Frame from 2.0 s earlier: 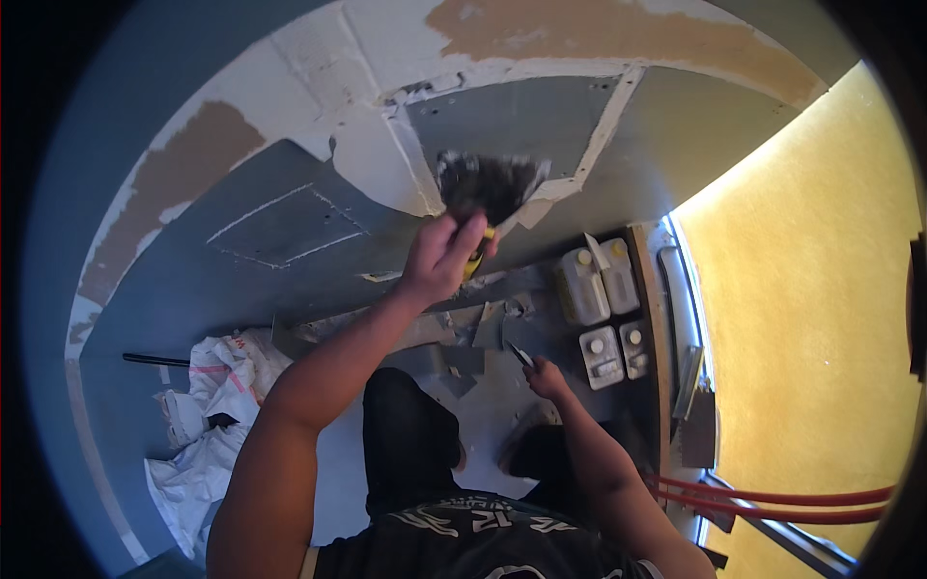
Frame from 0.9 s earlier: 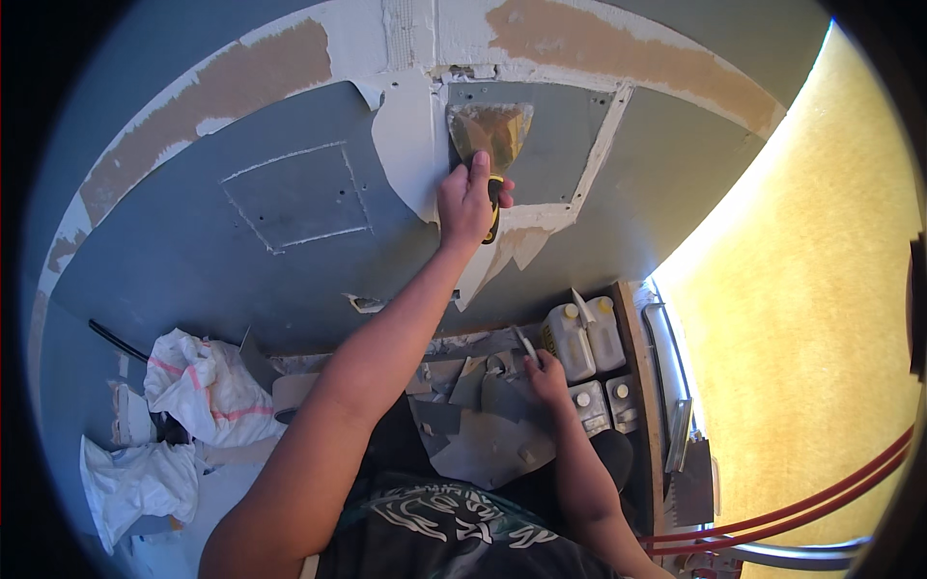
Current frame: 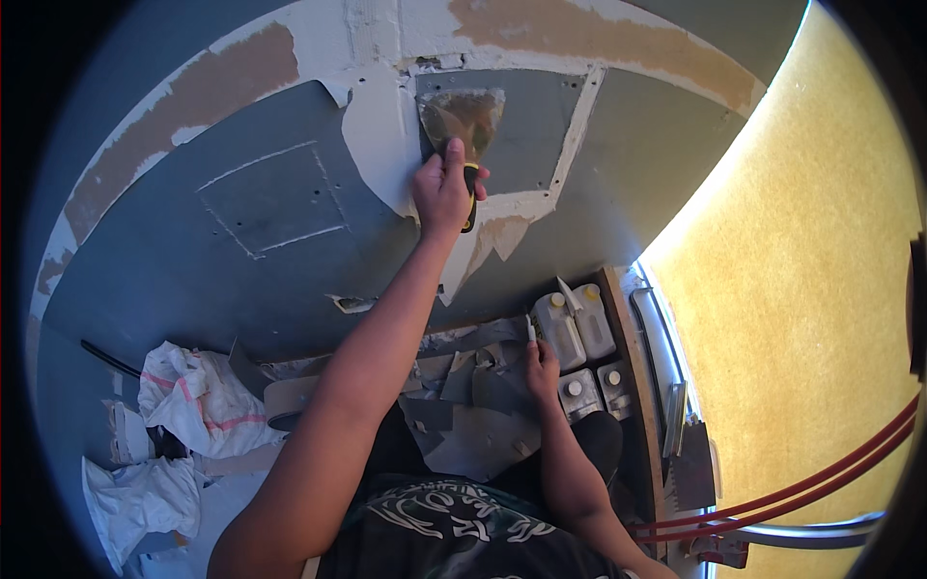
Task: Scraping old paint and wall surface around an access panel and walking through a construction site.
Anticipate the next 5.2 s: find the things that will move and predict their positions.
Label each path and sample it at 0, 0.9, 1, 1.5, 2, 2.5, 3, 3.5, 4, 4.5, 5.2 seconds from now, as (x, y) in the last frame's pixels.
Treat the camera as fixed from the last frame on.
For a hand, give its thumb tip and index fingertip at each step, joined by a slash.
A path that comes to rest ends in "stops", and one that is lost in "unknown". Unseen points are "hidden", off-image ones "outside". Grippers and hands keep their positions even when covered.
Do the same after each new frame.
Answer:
wide putty knife with black and yellow handle: (462, 140) (473, 135) (475, 133) (473, 140) (456, 138) (458, 134) (454, 132) (455, 131) (491, 150) (470, 142) (466, 138)
silver utility knife: (532, 336) (487, 185) (491, 183) (540, 347) (504, 322) (511, 313) (527, 307) (519, 307) (507, 303) stops
left hand: (457, 138)/(471, 167) (465, 144)/(476, 165) (466, 140)/(478, 161) (462, 137)/(475, 162) (451, 139)/(466, 162) (451, 128)/(466, 160) (450, 129)/(462, 158) (449, 127)/(464, 159) (486, 146)/(490, 176) (461, 136)/(476, 166) (462, 133)/(473, 162)
right hand: (534, 340)/(535, 336) (504, 202)/(500, 173) (504, 208)/(501, 177) (518, 335)/(517, 339) (488, 316)/(483, 328) (496, 307)/(490, 317) (514, 305)/(509, 314) (507, 303)/(502, 313) (495, 300)/(492, 312) (481, 298)/(480, 312) (489, 302)/(488, 315)

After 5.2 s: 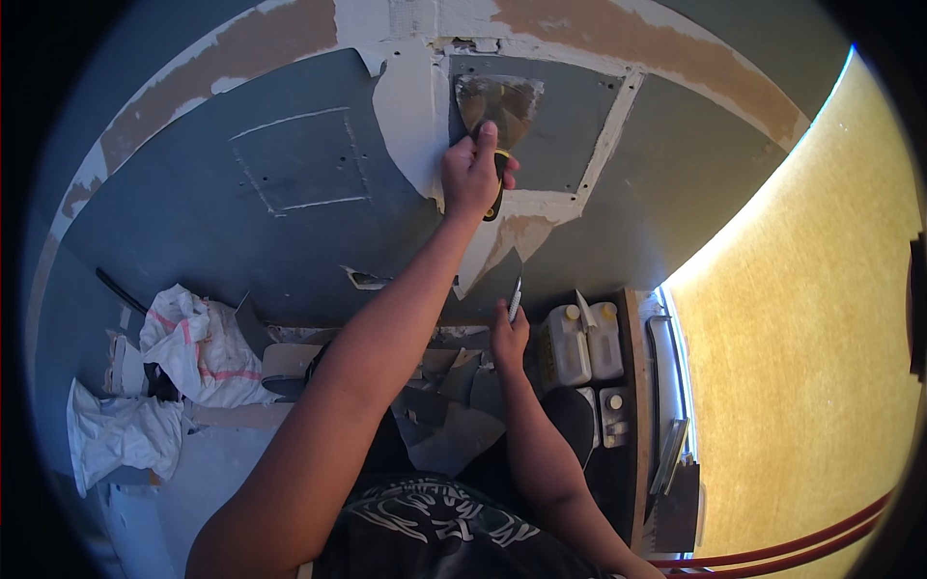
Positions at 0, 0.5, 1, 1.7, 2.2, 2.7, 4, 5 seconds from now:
silver utility knife: (514, 303) (515, 301) (522, 300) (527, 301) (520, 298) (544, 287) (555, 289) (545, 282)
right hand: (501, 301)/(499, 314) (503, 300)/(499, 313) (509, 297)/(506, 312) (517, 296)/(513, 311) (512, 293)/(511, 300) (538, 292)/(532, 289) (550, 293)/(547, 289) (541, 288)/(536, 287)

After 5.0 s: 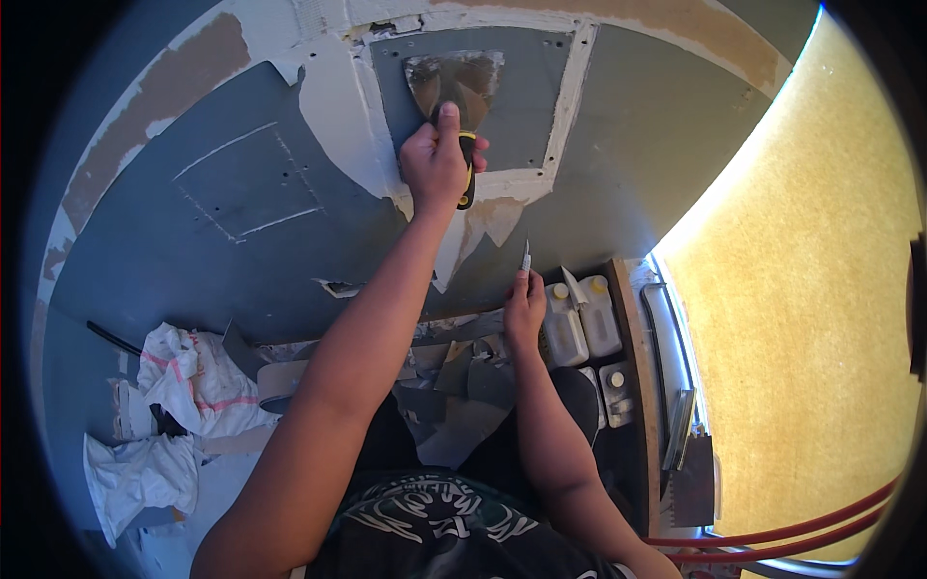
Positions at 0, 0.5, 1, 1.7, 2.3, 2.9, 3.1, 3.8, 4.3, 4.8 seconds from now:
silver utility knife: (526, 265) (529, 266) (481, 88) (467, 62) (490, 67) (536, 66) (577, 76) (526, 77) (594, 101) (502, 289)
right hand: (522, 272)/(518, 271) (525, 271)/(521, 271) (497, 108)/(505, 83) (478, 69)/(496, 63) (517, 87)/(536, 67) (564, 88)/(571, 62) (593, 92)/(601, 68) (541, 95)/(553, 77) (606, 131)/(619, 91) (503, 296)/(497, 302)

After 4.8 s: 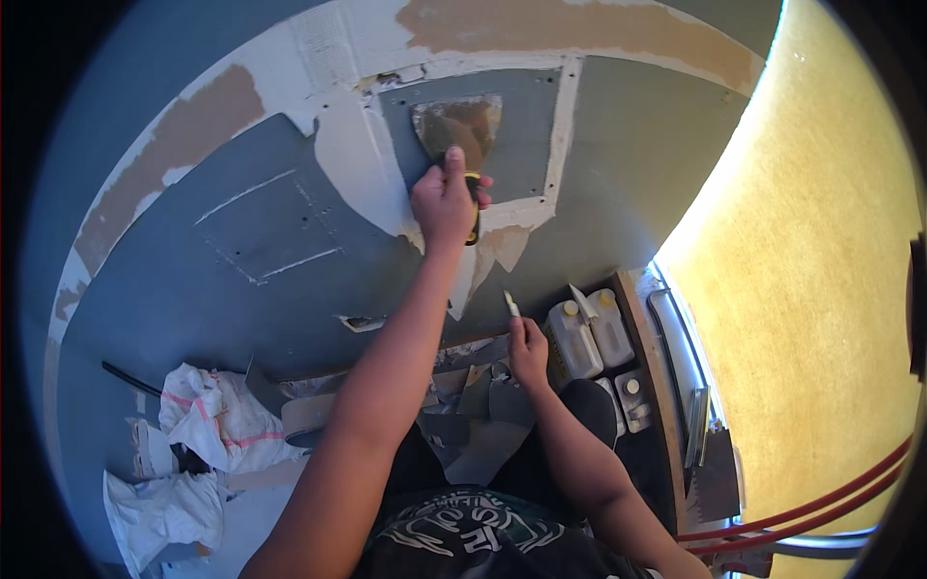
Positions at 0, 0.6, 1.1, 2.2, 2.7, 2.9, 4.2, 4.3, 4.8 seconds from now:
wide putty knife with black and yellow handle: (461, 149) (512, 144) (490, 141) hidden (488, 139) stops
silver utility knife: (514, 313) (526, 299) (529, 299) (534, 295) (536, 296) (553, 285) (561, 169) (548, 136) (536, 111)
left hand: (454, 147)/(472, 173) (507, 143)/(520, 166) (485, 138)/(500, 165) unknown
right hand: (516, 319)/(510, 325) (530, 304)/(525, 313) (530, 304)/(526, 314) (537, 301)/(530, 312) (537, 303)/(532, 312) (553, 292)/(552, 294) (562, 181)/(577, 177) (552, 152)/(569, 144) (538, 123)/(559, 115)

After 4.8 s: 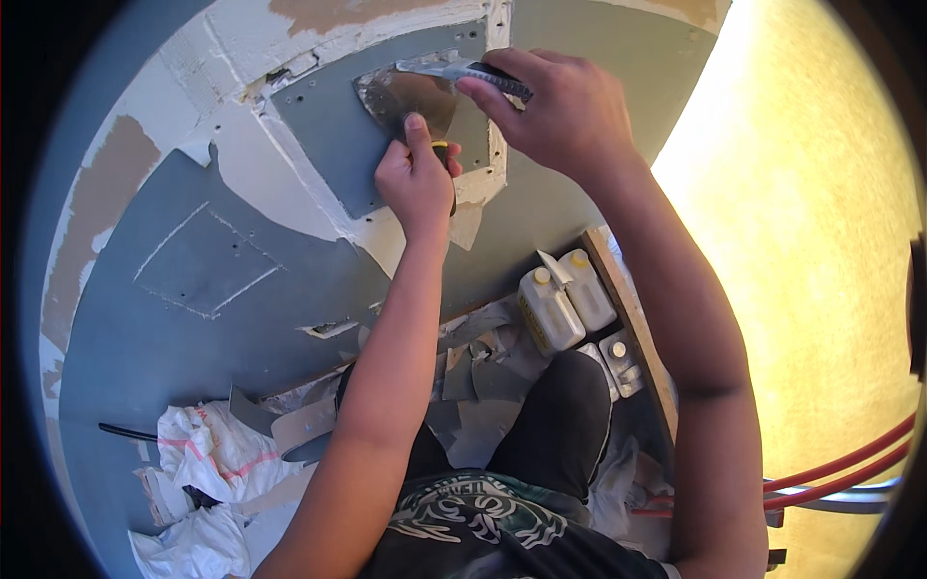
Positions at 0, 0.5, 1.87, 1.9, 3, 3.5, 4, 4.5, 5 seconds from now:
wide putty knife with black and yellow handle: (420, 117) (419, 116) (371, 363) (371, 362) (349, 353) (351, 352) (357, 347) (356, 345) (362, 360)
silver utility knife: (463, 72) (515, 60) (460, 115) (459, 114) (445, 100) (384, 109) (348, 123) (265, 165) (696, 115)
left hand: (416, 112)/(441, 139) (413, 111)/(439, 144) (368, 359)/(380, 375) (366, 358)/(379, 375) (342, 348)/(359, 361) (343, 349)/(359, 361) (348, 345)/(364, 358) (347, 344)/(363, 358) (355, 354)/(369, 363)
right hand: (467, 86)/(493, 72) (519, 71)/(545, 59) (464, 136)/(476, 97) (464, 136)/(476, 97) (434, 105)/(467, 76) (369, 124)/(420, 86) (320, 151)/(377, 108) (246, 193)/(290, 139) (676, 170)/(662, 87)

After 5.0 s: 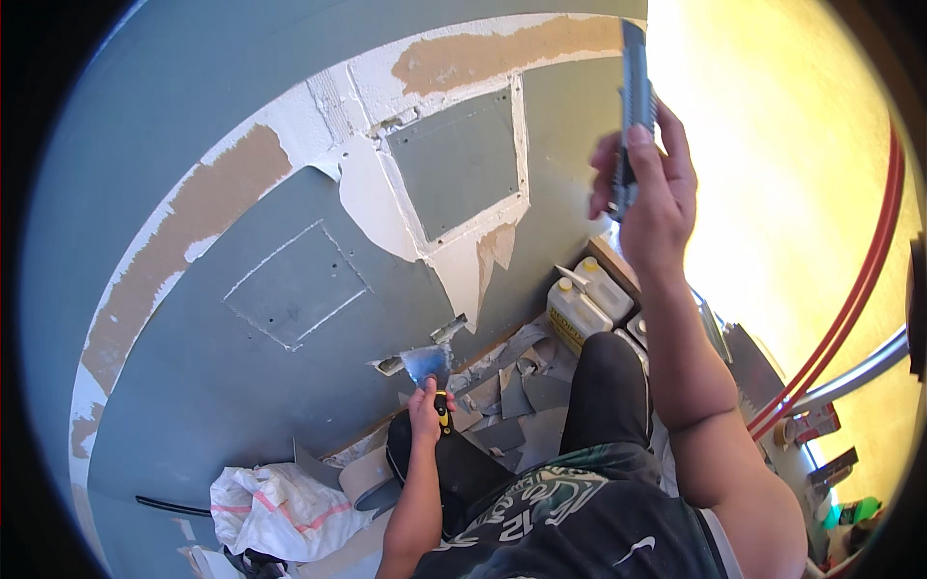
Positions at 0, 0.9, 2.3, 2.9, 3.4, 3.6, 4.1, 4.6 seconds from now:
wide putty knife with black and yellow handle: (432, 381) (372, 201) (372, 194) stops
silver utility knife: (634, 113) (515, 331) (498, 268) (433, 174) (430, 173) (434, 191) (441, 208) (468, 214)
left hand: (425, 376)/(438, 384) (378, 199)/(347, 222) (380, 192)/(350, 215) stops
right hand: (633, 131)/(621, 107) (519, 333)/(521, 343) (507, 283)/(501, 259) (445, 199)/(437, 162) (447, 205)/(435, 165) (454, 227)/(440, 190) (464, 244)/(450, 209) (481, 239)/(471, 198)

